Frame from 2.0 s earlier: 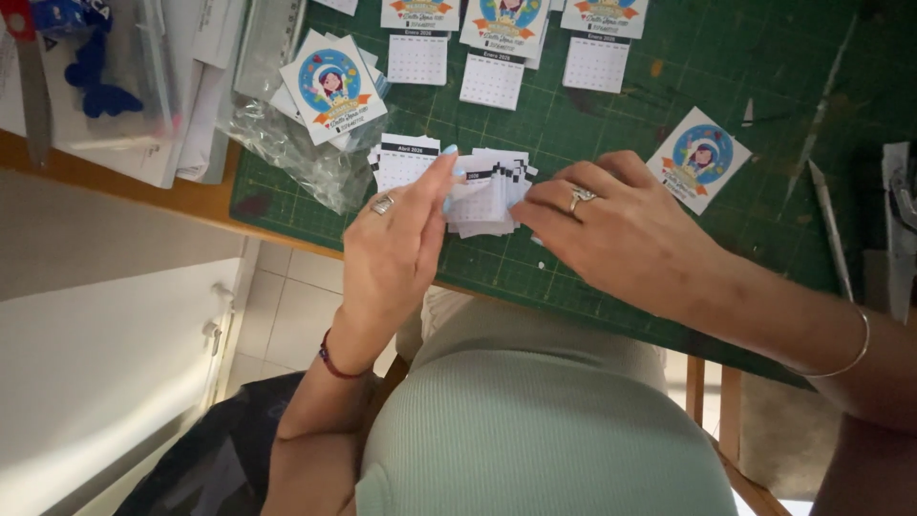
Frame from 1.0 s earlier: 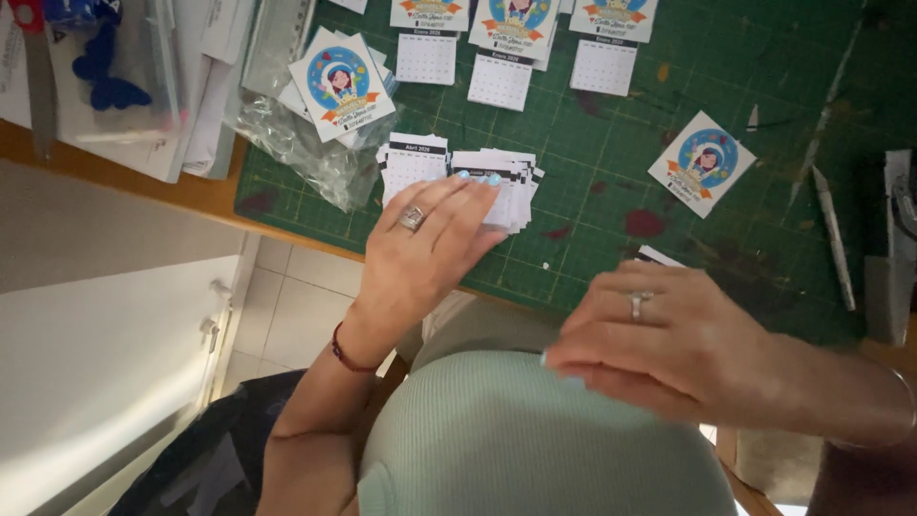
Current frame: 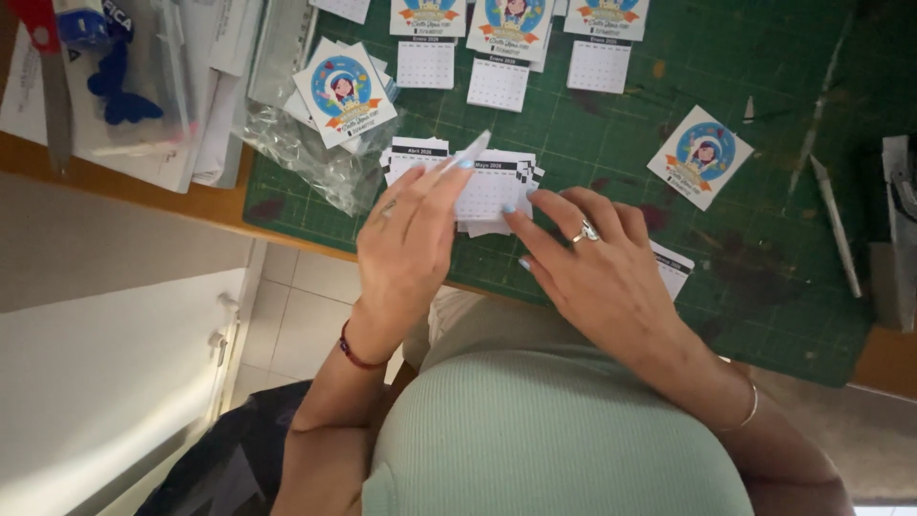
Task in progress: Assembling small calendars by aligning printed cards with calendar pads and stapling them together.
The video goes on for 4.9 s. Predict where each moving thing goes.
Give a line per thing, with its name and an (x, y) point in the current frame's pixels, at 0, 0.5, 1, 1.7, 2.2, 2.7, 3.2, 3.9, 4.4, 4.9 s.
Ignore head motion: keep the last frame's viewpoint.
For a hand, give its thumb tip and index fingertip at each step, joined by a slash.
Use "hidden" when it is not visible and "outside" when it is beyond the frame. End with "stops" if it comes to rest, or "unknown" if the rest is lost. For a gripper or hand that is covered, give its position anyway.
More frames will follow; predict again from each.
thick stack of small calendar pages: (494, 192) (493, 189) (495, 188) (501, 186) (491, 188) (489, 199) (492, 215) (497, 246) (495, 250) (486, 251)
left hand: (453, 190)/(465, 171) (468, 207)/(490, 185) (490, 209)/(488, 184) (489, 205)/(495, 200) (472, 215)/(485, 214) (468, 215)/(486, 225) (492, 257)/(478, 261) (475, 254)/(477, 234) (471, 255)/(476, 239) (471, 256)/(457, 221)
right hand: (533, 253)/(516, 215) (530, 253)/(514, 213) (678, 444)/(629, 472) (620, 298)/(558, 288) (500, 182)/(503, 153) (501, 202)/(503, 172) (508, 240)/(503, 213) (556, 211)/(535, 186) (519, 216)/(518, 210) (513, 253)/(510, 238)

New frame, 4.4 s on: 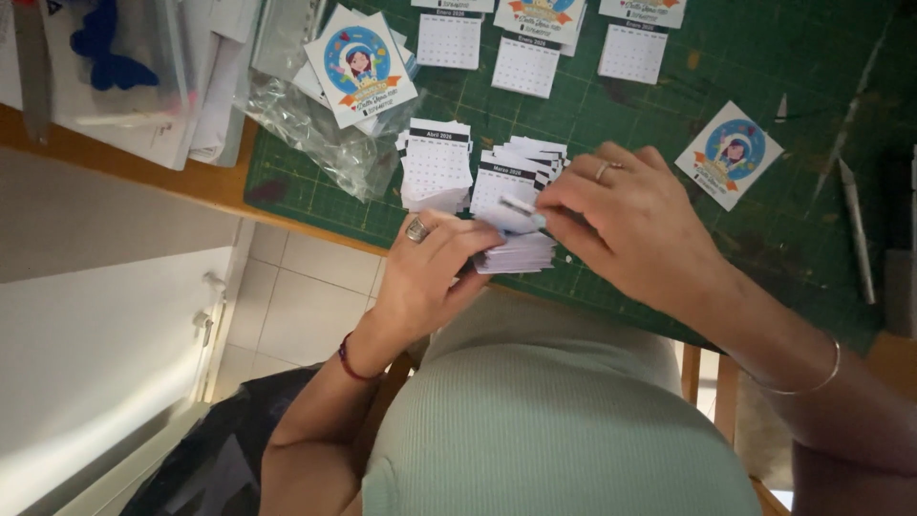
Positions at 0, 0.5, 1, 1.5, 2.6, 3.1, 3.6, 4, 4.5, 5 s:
left hand: (489, 254)/(496, 239) (489, 255)/(478, 220) (481, 255)/(494, 231) (484, 254)/(494, 237) (484, 254)/(492, 235) (482, 251)/(492, 237) (488, 259)/(483, 237) (473, 257)/(490, 246) (483, 255)/(493, 241) (472, 257)/(486, 252)
right hand: (544, 216)/(543, 210) (536, 255)/(533, 239) (536, 203)/(543, 152) (541, 209)/(538, 193) (545, 205)/(540, 150) (547, 205)/(541, 166) (552, 262)/(525, 241) (557, 226)/(538, 200) (537, 224)/(535, 175) (577, 222)/(539, 214)

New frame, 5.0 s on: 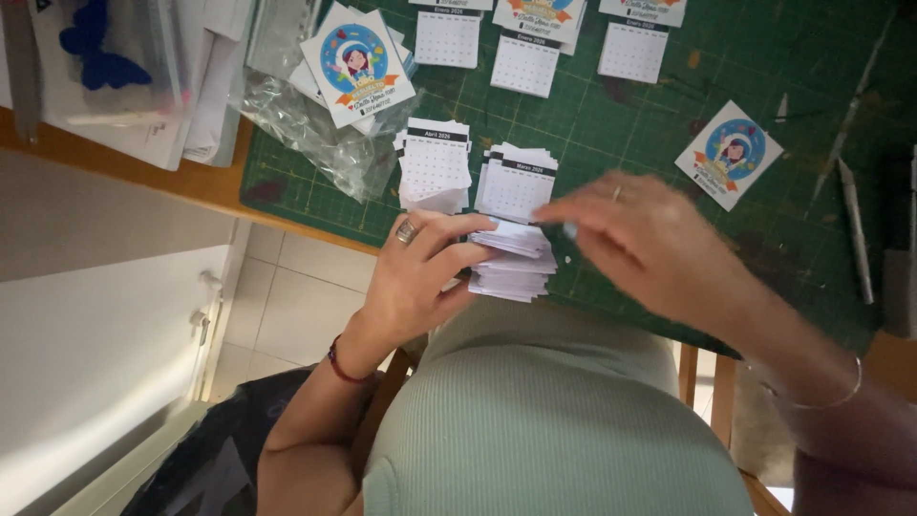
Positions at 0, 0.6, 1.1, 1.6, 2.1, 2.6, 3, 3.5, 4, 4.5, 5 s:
thick stack of small calendar pages: (512, 261) (509, 262) (511, 264) (511, 267) (512, 269) (511, 267) (512, 272) (512, 274) (512, 276) (512, 280) (508, 268)
small July calendar page: hidden hidden hidden hidden hidden (507, 196) (507, 196) (495, 208) (493, 183) (498, 197) (505, 191)
left hand: (470, 259)/(484, 255) (488, 263)/(457, 258) (486, 267)/(488, 241) (483, 269)/(485, 245) (474, 263)/(496, 244) (466, 260)/(492, 248) (471, 267)/(495, 252) (483, 276)/(495, 254) (466, 262)/(495, 255) (465, 266)/(496, 260) (491, 280)/(489, 244)
right hand: (575, 225)/(538, 217) (535, 216)/(538, 165) (539, 222)/(526, 186) (569, 230)/(530, 222) (553, 198)/(528, 152) (555, 238)/(530, 228) (568, 216)/(526, 197) (540, 201)/(505, 174) (533, 217)/(514, 222) (548, 204)/(515, 191) (512, 295)/(515, 226)

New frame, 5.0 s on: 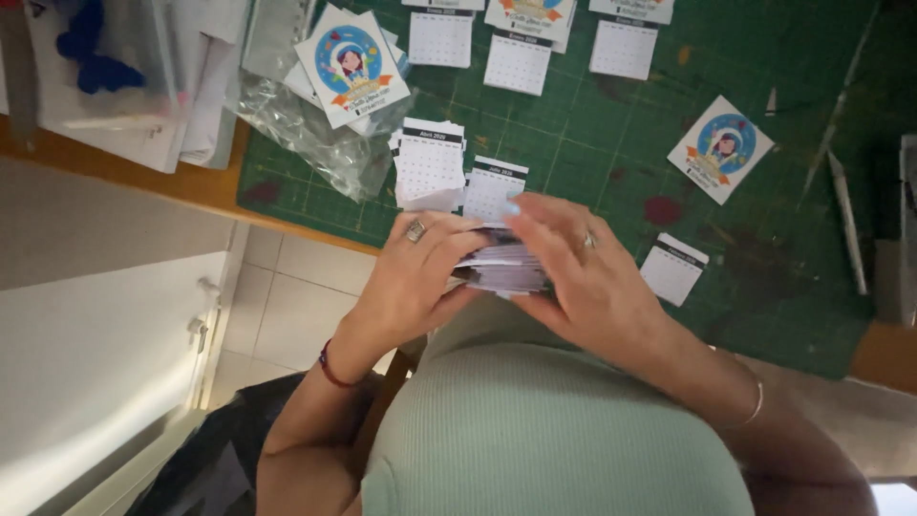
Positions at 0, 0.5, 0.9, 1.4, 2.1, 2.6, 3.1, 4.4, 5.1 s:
thick stack of small calendar pages: (504, 264) (507, 257) (503, 265) (535, 227) (495, 255) (514, 243) (508, 242) (510, 247) (455, 261)
left hand: (488, 276)/(485, 240) (495, 268)/(488, 223) (499, 284)/(488, 235) (498, 291)/(465, 193) (475, 279)/(490, 190) (485, 275)/(490, 206) (488, 266)/(484, 196) (497, 281)/(462, 204) (460, 268)/(430, 189)
right hand: (510, 291)/(511, 222) (527, 286)/(528, 220) (509, 295)/(523, 203) (547, 265)/(559, 209) (512, 261)/(516, 240) (516, 261)/(529, 196) (507, 272)/(506, 239) (531, 283)/(538, 226) (489, 305)/(478, 247)

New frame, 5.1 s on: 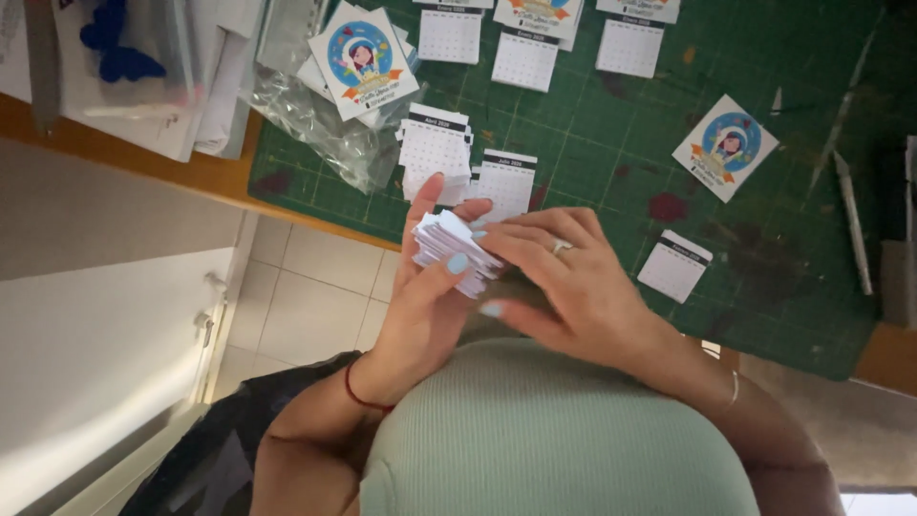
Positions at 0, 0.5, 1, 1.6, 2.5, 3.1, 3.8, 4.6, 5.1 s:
thick stack of small calendar pages: (457, 254) (466, 259) (472, 255) (464, 270) (481, 256) stops
left hand: (462, 261)/(434, 184) (471, 269)/(451, 204) (478, 272)/(455, 203) (482, 268)/(457, 209) (485, 271)/(463, 211) (489, 270)/(469, 215) stops
right hand: (490, 296)/(480, 239) (532, 250)/(513, 244) (542, 233)/(520, 207) (513, 282)/(497, 263) (526, 260)/(528, 226) (519, 269)/(524, 230) (551, 234)/(534, 229) (534, 252)/(519, 229) (542, 247)/(520, 236)

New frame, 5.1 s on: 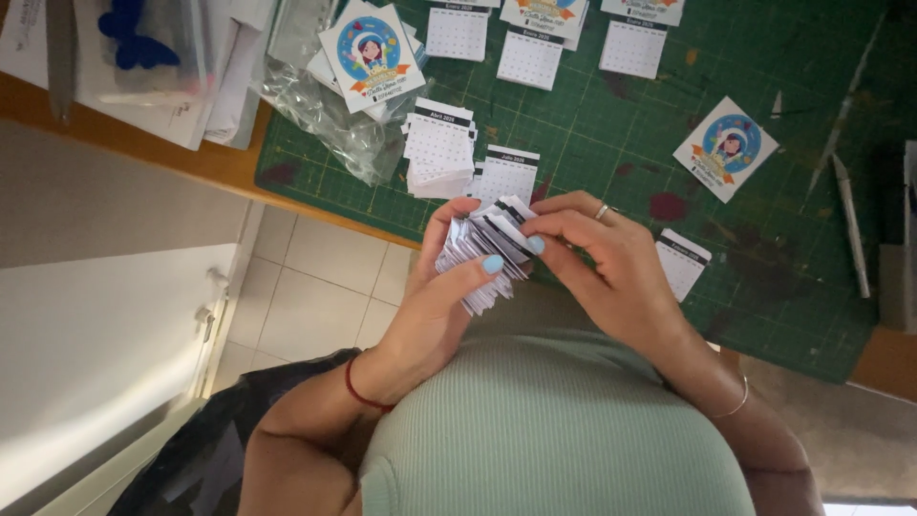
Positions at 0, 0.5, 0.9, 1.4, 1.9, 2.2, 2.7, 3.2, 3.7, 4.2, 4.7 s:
thick stack of small calendar pages: (484, 252) (484, 253) (487, 249) (487, 250) (486, 249) (486, 249) (486, 250) (490, 245) (528, 241) (556, 244) (554, 242)
left hand: (491, 264)/(477, 209) (492, 266)/(480, 210) (490, 264)/(476, 210) (492, 265)/(479, 208) (490, 265)/(475, 209) (490, 263)/(479, 207) (489, 260)/(477, 207) (492, 258)/(479, 207) (529, 256)/(517, 203) (560, 255)/(543, 203) (563, 253)/(543, 201)
right hand: (543, 241)/(522, 229) (545, 239)/(522, 226) (552, 237)/(527, 230) (549, 238)/(527, 223) (540, 241)/(526, 229) (543, 239)/(527, 225) (521, 264)/(517, 237) (523, 259)/(525, 231) (576, 247)/(564, 230) (602, 249)/(592, 235) (602, 242)/(590, 229)

